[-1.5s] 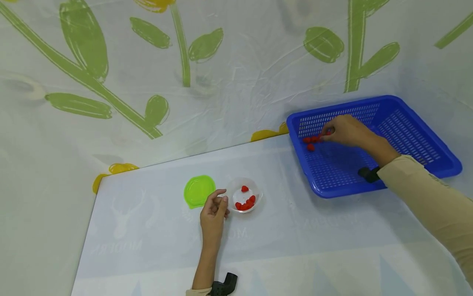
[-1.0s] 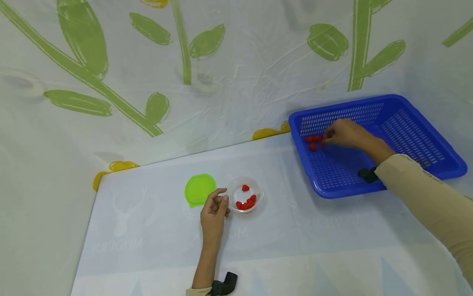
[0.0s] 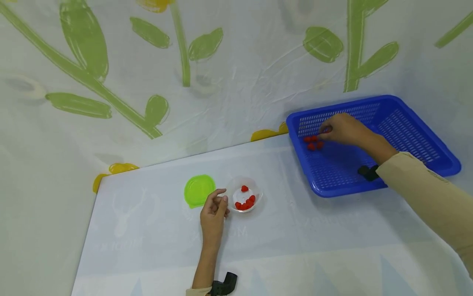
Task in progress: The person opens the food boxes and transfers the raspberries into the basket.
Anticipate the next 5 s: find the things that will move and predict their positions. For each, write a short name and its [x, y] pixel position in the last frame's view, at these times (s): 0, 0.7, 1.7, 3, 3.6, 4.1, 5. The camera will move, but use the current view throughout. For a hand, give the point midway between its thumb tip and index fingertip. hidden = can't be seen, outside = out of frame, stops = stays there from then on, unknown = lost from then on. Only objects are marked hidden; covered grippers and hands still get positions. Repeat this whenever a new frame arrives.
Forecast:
red raspberry: [248, 204] [248, 204] [248, 204] [246, 202] [245, 203] [252, 189] [296, 153]
right hand: [319, 139] [309, 147] [259, 182] [243, 208] [244, 205] [251, 191] [299, 154]

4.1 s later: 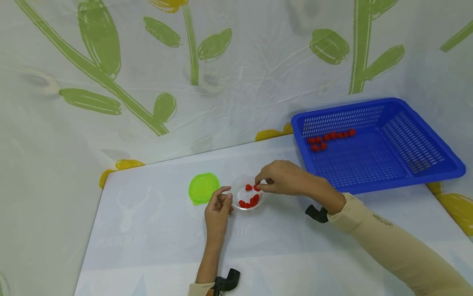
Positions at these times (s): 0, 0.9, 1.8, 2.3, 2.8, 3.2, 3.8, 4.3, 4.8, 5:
red raspberry: [256, 187] [301, 152] [329, 132] [329, 136] [331, 141] [331, 142] [329, 144] stops
right hand: [256, 189] [304, 153] [331, 133] [331, 137] [332, 141] [331, 142] [330, 145] [330, 142] [329, 142] [326, 142]

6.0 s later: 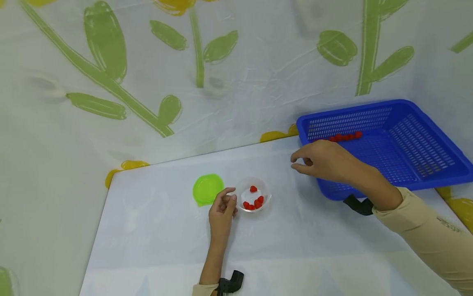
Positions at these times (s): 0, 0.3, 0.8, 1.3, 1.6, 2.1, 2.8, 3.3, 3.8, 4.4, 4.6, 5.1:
red raspberry: [257, 204] [257, 204] [257, 204] [257, 204] [257, 204] [257, 204] [257, 202] [255, 199] [261, 186] [291, 161] [303, 151] [328, 135]
right hand: [292, 169] [277, 184] [255, 200] [257, 202] [258, 202] [257, 203] [256, 205] [254, 204] [260, 189] [294, 165] [307, 155] [329, 139]

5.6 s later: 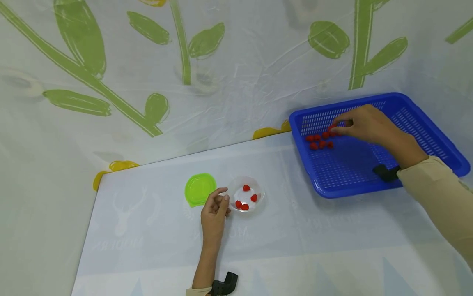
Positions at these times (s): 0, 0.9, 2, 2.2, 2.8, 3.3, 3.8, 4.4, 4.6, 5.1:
red raspberry: [332, 131] [337, 134] [335, 139] stops
right hand: [332, 130] [337, 136] [335, 139] [334, 137] [323, 134] [303, 148] [281, 164] [257, 188] [253, 193] [252, 196]

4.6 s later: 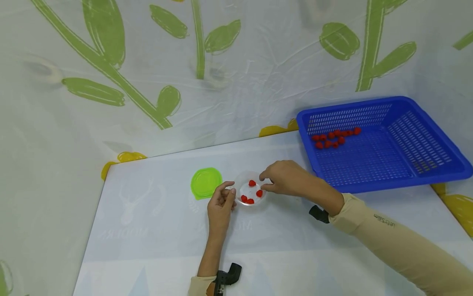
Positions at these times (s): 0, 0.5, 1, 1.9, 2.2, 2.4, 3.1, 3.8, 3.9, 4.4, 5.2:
red raspberry: [259, 193] [259, 193] [258, 194] [256, 183] [262, 175] [272, 168] [318, 138] [339, 129] [341, 129] [345, 132] [349, 136]
right hand: [260, 188] [258, 192] [257, 191] [258, 188] [262, 179] [274, 173] [322, 142] [342, 132] [344, 132] [348, 133] [351, 139]

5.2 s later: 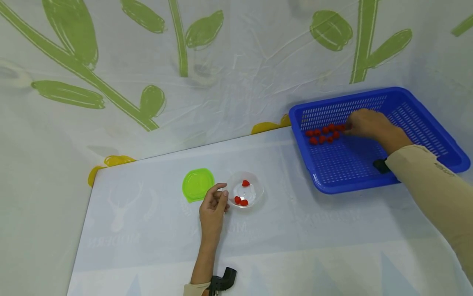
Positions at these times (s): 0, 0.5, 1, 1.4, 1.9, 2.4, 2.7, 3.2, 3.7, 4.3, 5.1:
right hand: [346, 134] [345, 135] [339, 131] [328, 134] [304, 148] [277, 165] [263, 176] [248, 188] stops

